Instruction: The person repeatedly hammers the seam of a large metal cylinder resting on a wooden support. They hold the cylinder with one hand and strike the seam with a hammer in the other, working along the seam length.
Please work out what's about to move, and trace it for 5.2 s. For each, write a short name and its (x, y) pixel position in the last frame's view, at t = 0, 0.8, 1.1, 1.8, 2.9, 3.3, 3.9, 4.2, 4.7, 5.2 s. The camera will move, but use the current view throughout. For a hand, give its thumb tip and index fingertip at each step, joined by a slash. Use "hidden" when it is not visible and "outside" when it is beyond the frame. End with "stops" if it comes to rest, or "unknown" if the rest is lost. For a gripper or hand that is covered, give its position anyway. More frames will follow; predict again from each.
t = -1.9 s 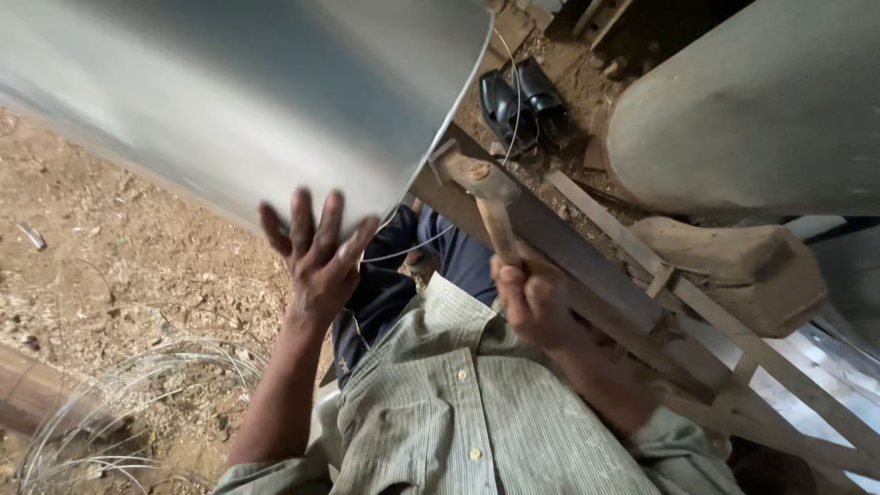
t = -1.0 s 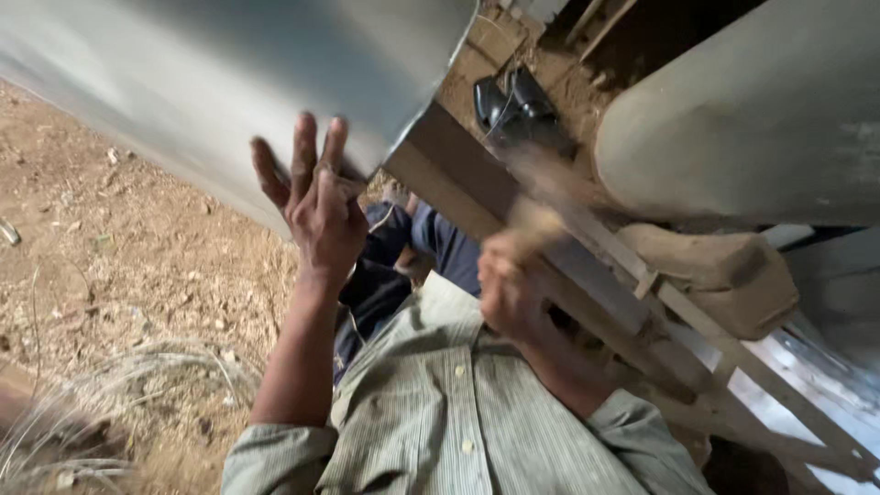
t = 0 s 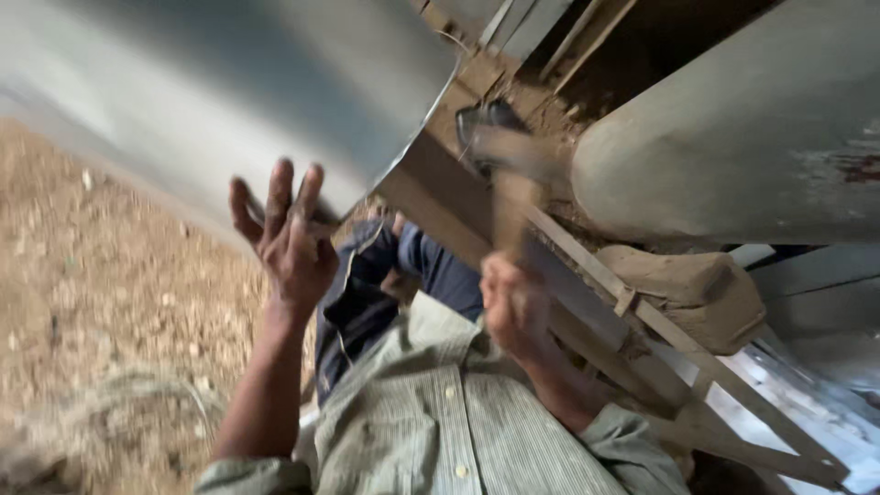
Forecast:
large sheet metal cylinder: (241, 96) (242, 75) (243, 76) (251, 109) (249, 106) (262, 116) (266, 107) (266, 101) (268, 105) (282, 133)
wooden-handled hammer: (512, 199) (490, 171) (493, 177) (475, 289) (434, 270) (483, 227) (503, 183) (477, 193) (464, 193) (512, 208)
left hand: (314, 204)/(328, 210) (299, 216)/(314, 208) (296, 217)/(319, 232) (350, 220)/(357, 193) (346, 221)/(352, 193) (345, 225)/(355, 197) (347, 219)/(355, 205) (343, 224)/(356, 221) (341, 224)/(354, 217) (343, 223)/(353, 243)
right hand: (475, 274)/(478, 258) (513, 240)/(517, 257) (496, 233)/(510, 250) (465, 311)/(437, 319) (422, 338)/(418, 369) (495, 278)/(492, 295) (523, 240)/(530, 245) (511, 241)/(517, 243) (508, 245)/(518, 251) (506, 262)/(513, 265)

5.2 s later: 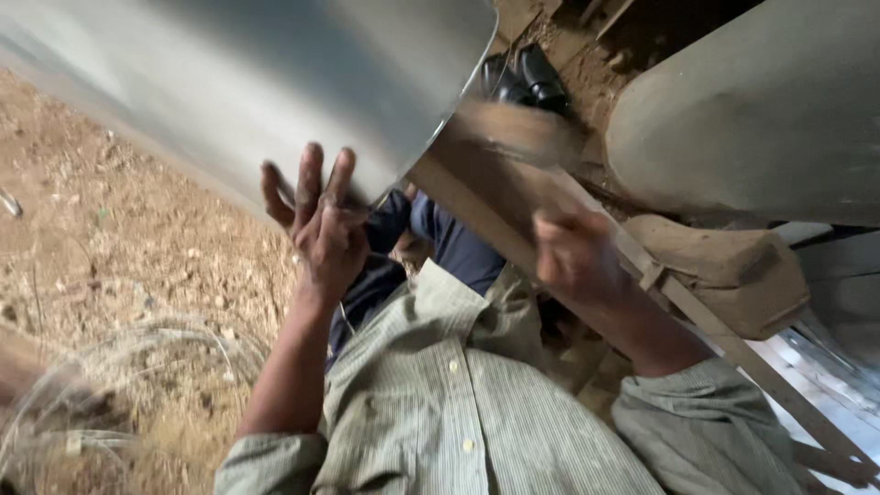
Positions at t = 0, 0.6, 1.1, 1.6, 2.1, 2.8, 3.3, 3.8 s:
large sheet metal cylinder: (275, 83) (261, 66) (262, 69) (257, 51) (258, 48) (284, 81) (285, 81) (270, 61)
wooden-handled hammer: (533, 172) (505, 156) (573, 153) (541, 134) (482, 166) (515, 178) (566, 194) (507, 174)
left hand: (345, 184)/(356, 206) (343, 195)/(352, 213) (340, 202)/(346, 225) (353, 207)/(346, 232) (345, 189)/(358, 185) (371, 181)/(382, 176) (405, 189)/(384, 179) (411, 182)/(388, 180)
right hand: (523, 232)/(530, 235) (525, 220)/(541, 226) (548, 202)/(546, 201) (540, 193)/(548, 197) (528, 229)/(533, 225) (541, 232)/(539, 222) (532, 240)/(543, 244) (537, 233)/(547, 235)

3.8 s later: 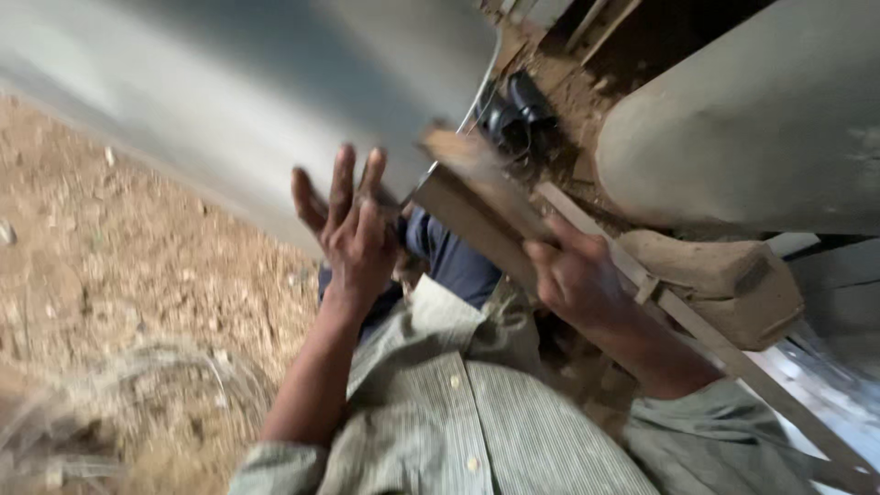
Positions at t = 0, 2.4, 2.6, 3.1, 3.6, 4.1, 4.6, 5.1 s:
large sheet metal cylinder: (268, 89) (363, 154) (363, 154) (363, 154) (363, 154) (253, 88) (282, 99) (289, 109)
wooden-handled hammer: (498, 190) (828, 302) (810, 280) (774, 263) (590, 228) (483, 173) (500, 198) (495, 206)
small metal chisel: hidden hidden hidden hidden (525, 243) (432, 73) (411, 144) (499, 143)
right hand: (529, 246)/(539, 248) (801, 306)/(812, 319) (792, 282)/(804, 295) (749, 252)/(767, 268) (554, 298)/(550, 263) (430, 183)/(419, 186) (445, 208)/(439, 214) (439, 214)/(453, 237)

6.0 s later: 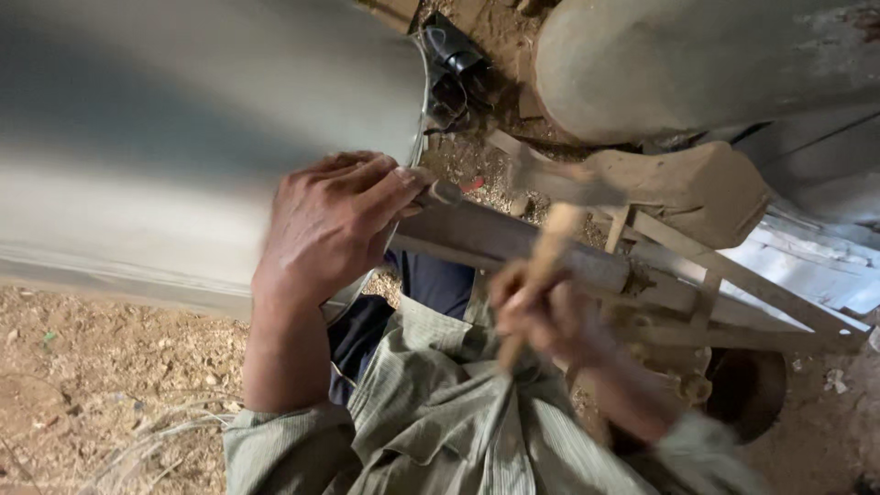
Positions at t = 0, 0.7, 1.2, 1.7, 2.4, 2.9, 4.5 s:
large sheet metal cylinder: (199, 144) (172, 148) (141, 124) (137, 124) (112, 146) (97, 148) (258, 156)
wooden-handled hammer: (550, 247) (712, 324) (536, 217) (538, 209) (438, 93) (411, 98) (484, 95)
small metal chisel: (437, 193) (432, 184) (429, 185) (426, 187) (342, 362) (337, 351) hidden
left hand: (412, 196)/(426, 176) (410, 190)/(418, 178) (406, 199)/(417, 178) (409, 208)/(419, 173) (323, 318)/(323, 300) (340, 294)/(329, 282) unknown
right hand: (504, 293)/(502, 294) (781, 374)/(767, 352) (585, 282)/(584, 276) (566, 267)/(579, 277) (405, 153)/(429, 155) (387, 165)/(416, 145) (443, 125)/(467, 127)

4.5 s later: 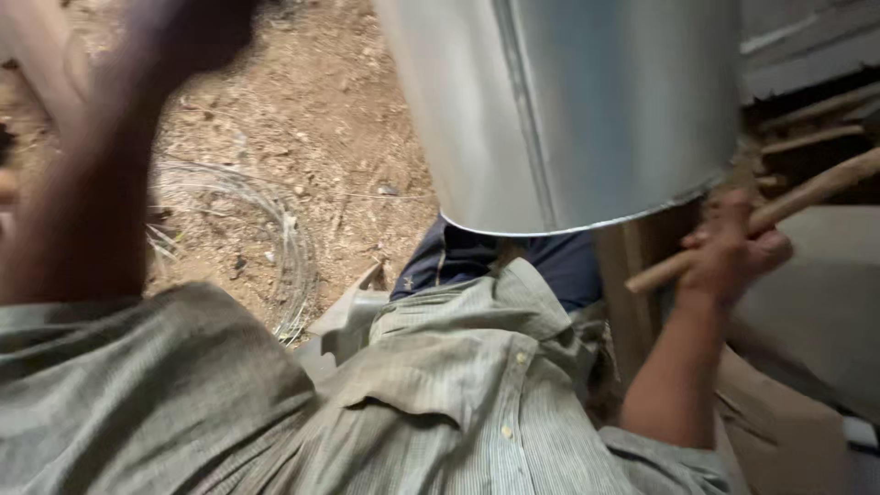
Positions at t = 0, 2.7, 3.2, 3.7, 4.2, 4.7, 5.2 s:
wooden-handled hammer: (791, 203) (360, 160) (331, 200) (377, 168) (532, 225) outside (863, 452)
small metal chisel: hidden hidden hidden hidden (494, 261) (847, 449) hidden
right hand: (734, 194)/(742, 212) (334, 146)/(334, 137) (315, 220)/(329, 232) (352, 204)/(349, 204) (510, 265)/(510, 254) (846, 450)/(849, 452) (850, 435)/(877, 459)

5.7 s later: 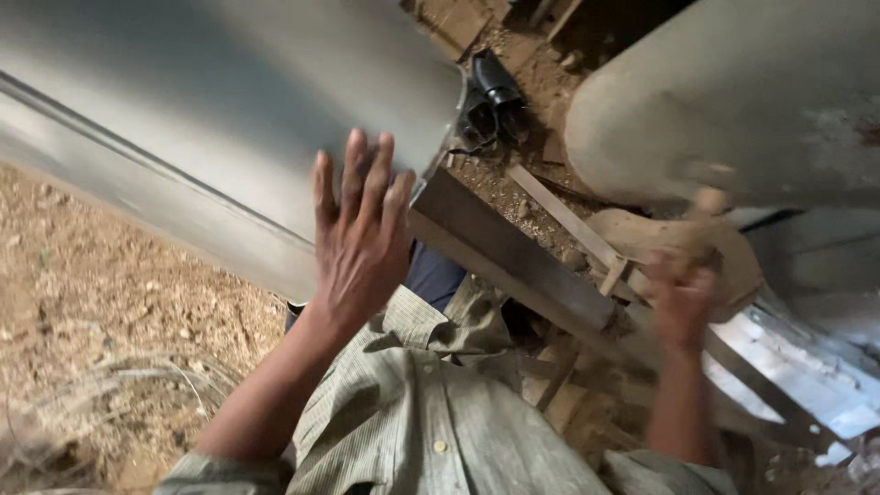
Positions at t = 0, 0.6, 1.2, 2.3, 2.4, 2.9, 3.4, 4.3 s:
large sheet metal cylinder: (227, 124) (206, 101) (219, 86) (57, 14) (83, 47) (96, 43) (99, 29) (120, 46)
wooden-handled hammer: (701, 220) (452, 281) (463, 267) (413, 177) (464, 204) (473, 186) (468, 146) (466, 133)
left hand: (404, 214)/(406, 183) (407, 186)/(418, 176) (390, 213)/(404, 210) (257, 162)/(286, 155) (254, 166)/(282, 156) (246, 174)/(273, 175) (249, 183)/(275, 184) (255, 179)/(280, 183)
right hand: (654, 260)/(663, 261) (461, 288)/(438, 310) (458, 285)/(432, 310) (424, 251)/(427, 258) (428, 246)/(434, 258) (457, 227)/(461, 249) (462, 211)/(468, 215) (461, 201)/(477, 216)

